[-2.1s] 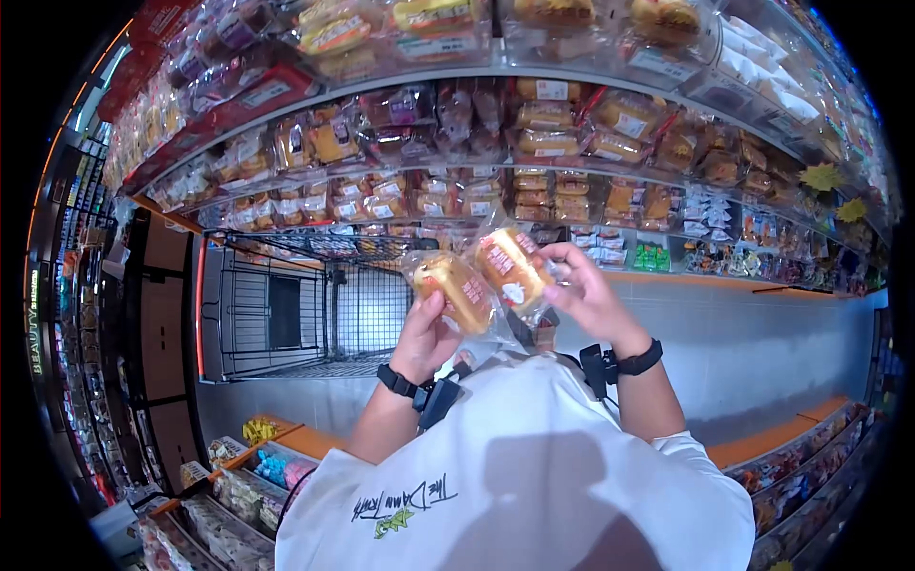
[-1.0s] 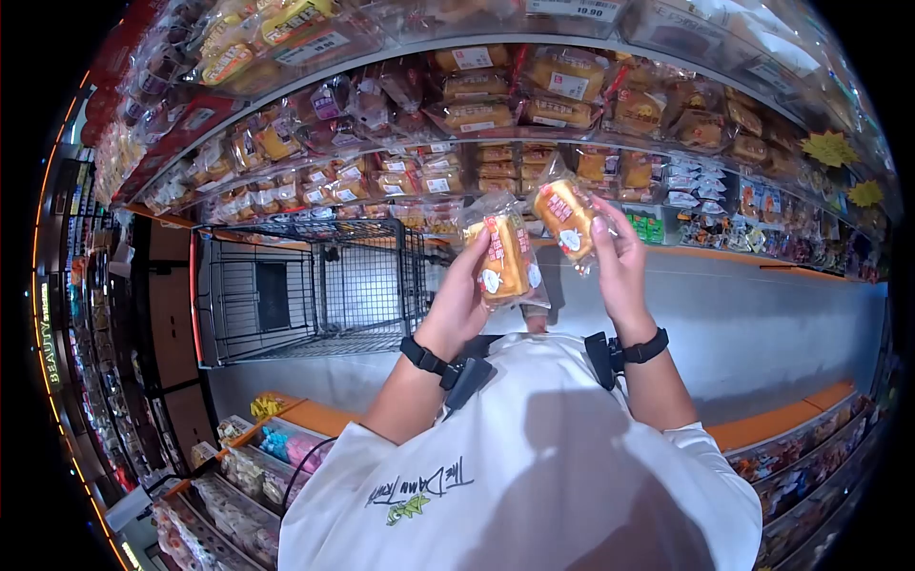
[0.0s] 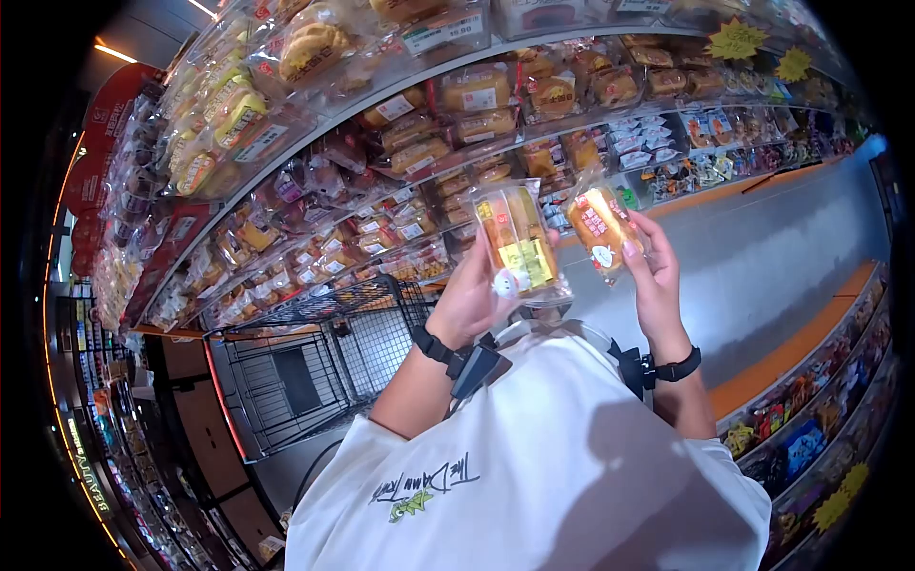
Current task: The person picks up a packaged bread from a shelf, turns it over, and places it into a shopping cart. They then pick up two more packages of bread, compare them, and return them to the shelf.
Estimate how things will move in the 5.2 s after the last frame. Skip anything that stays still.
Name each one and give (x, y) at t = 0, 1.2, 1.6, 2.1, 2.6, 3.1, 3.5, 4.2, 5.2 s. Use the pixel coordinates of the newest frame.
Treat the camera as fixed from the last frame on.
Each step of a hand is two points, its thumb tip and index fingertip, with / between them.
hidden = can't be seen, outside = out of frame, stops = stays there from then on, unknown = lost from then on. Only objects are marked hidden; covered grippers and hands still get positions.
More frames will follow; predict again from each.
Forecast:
bread in clear wrapper: (516, 243) (555, 291) (551, 326) (506, 330) (441, 323) (508, 275) (530, 248) (483, 295) (517, 292)
bread in clear wrapper: (602, 227) (604, 238) (597, 255) (557, 278) (514, 317) (597, 272) (613, 230) (568, 286) hidden
left hand: (469, 224)/(527, 208) (512, 211)/(604, 235) (532, 272)/(570, 292) (446, 261)/(517, 293) (387, 319)/(455, 309) (432, 272)/(493, 252) (452, 260)/(508, 233) (405, 309)/(462, 278) (498, 258)/(509, 261)
right hand: (626, 243)/(625, 212) (626, 221)/(613, 205) (597, 263)/(585, 254) (548, 295)/(537, 272) (498, 304)/(499, 290) (582, 274)/(581, 248) (600, 235)/(594, 211) (552, 283)/(549, 261) (538, 286)/(526, 266)

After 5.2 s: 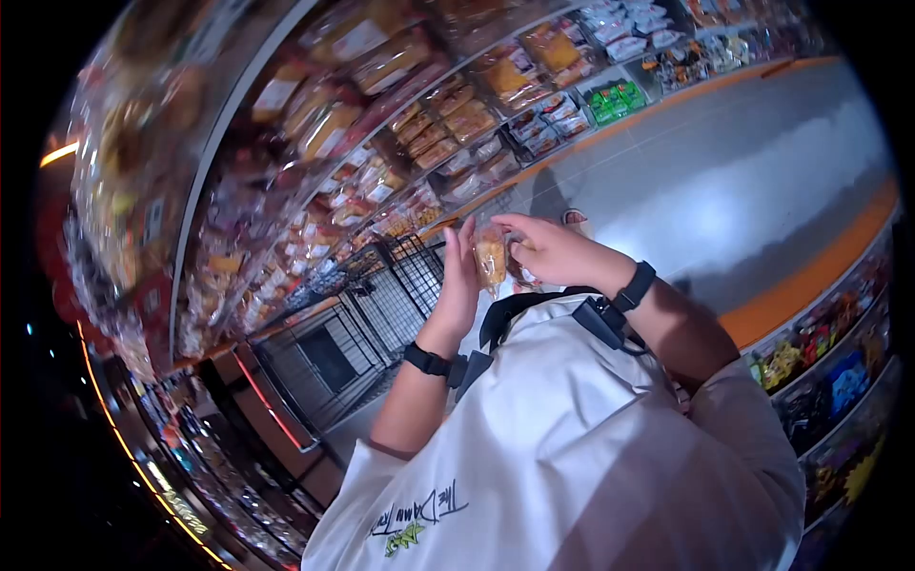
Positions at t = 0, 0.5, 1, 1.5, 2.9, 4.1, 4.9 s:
bread in clear wrapper: (490, 260) (473, 200) (426, 115) hidden (392, 102) (416, 100) (421, 99)
bread in clear wrapper: hidden hidden hidden (426, 130) (414, 142) hidden (514, 212)
left hand: (450, 230)/(477, 218) (453, 183)/(464, 188) (386, 120)/(395, 118) (378, 101)/(379, 99) (390, 110)/(394, 103) (407, 126)/(415, 122) (490, 204)/(489, 201)
right hand: (516, 248)/(498, 221) (500, 186)/(485, 162) (455, 137)/(461, 110) (421, 111)/(419, 109) (404, 115)/(403, 113) (432, 123)/(430, 122) (526, 200)/(522, 199)

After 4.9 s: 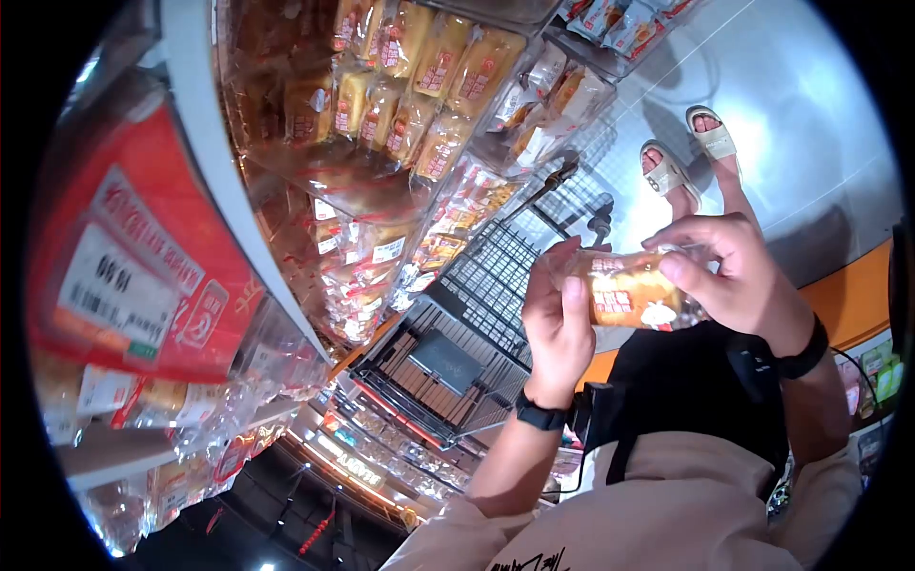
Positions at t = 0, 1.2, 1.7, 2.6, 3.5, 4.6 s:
bread in clear wrapper: (629, 290) outside outside hidden outside outside
left hand: (572, 278)/(571, 240) outside outside unknown

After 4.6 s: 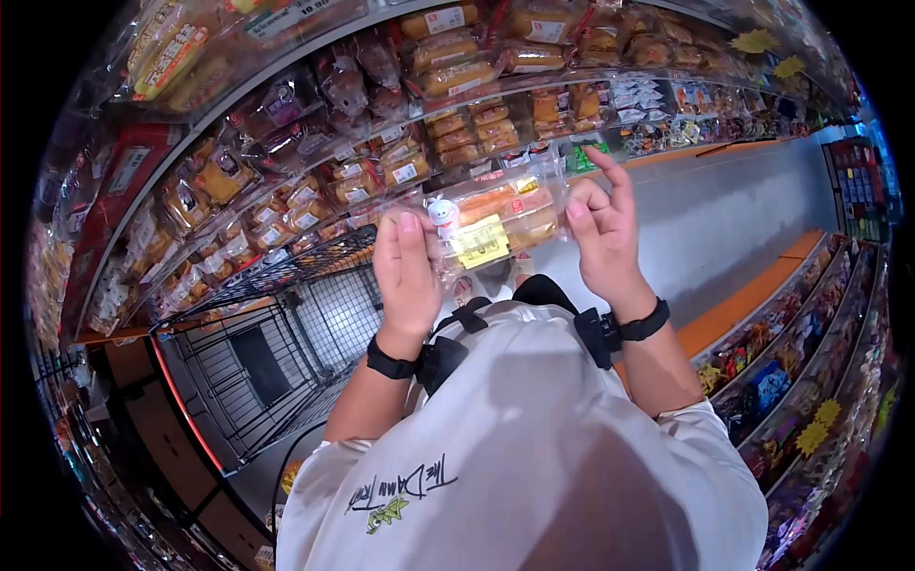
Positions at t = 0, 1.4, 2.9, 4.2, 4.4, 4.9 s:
bread in clear wrapper: (495, 218) (638, 162) (555, 168) (505, 183) (508, 148) (502, 111)
left hand: (408, 214)/(429, 228) (618, 184)/(578, 144) (534, 174)/(509, 145) (480, 174)/(485, 176) (483, 150)/(478, 147) (484, 116)/(493, 122)
right hand: (577, 193)/(578, 164) (679, 144)/(660, 132) (567, 177)/(581, 134) (523, 188)/(539, 163) (519, 163)/(539, 146) (502, 132)/(513, 127)

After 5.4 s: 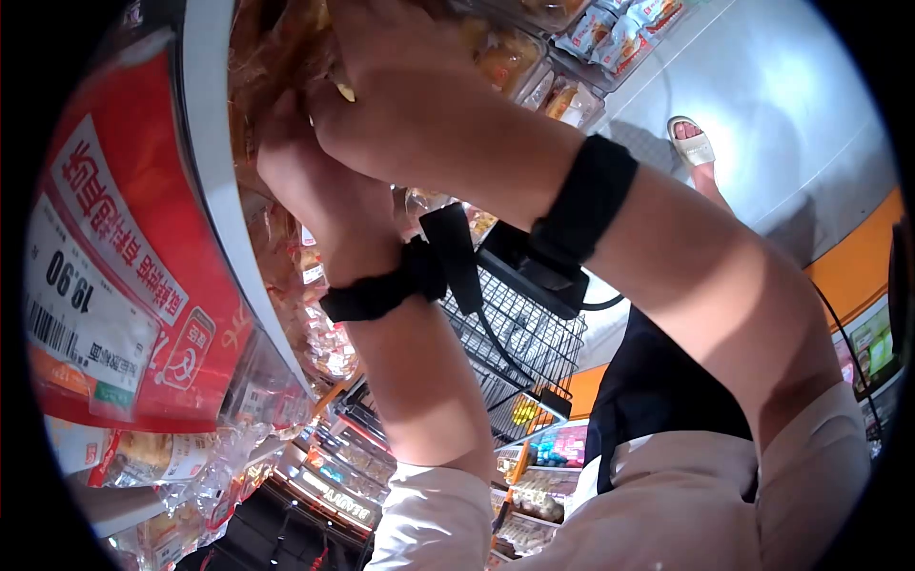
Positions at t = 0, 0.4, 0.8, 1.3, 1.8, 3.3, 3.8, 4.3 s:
bread in clear wrapper: (322, 79) (310, 94) (298, 112) (287, 130) (277, 145) (300, 132) (312, 100) hidden
left hand: (299, 87)/(317, 62) (279, 95)/(285, 70) (263, 87)/(285, 58) (276, 200)/(288, 170) (253, 166)/(278, 128) (280, 183)/(297, 143) (277, 148)/(291, 124) (256, 91)/(285, 42)
right hand: (328, 122)/(337, 69) (302, 91)/(304, 56) (305, 63)/(306, 39) (352, 203)/(334, 146) (318, 167)/(307, 143) (337, 161)/(321, 127) (327, 110)/(346, 73) (312, 81)/(311, 63)

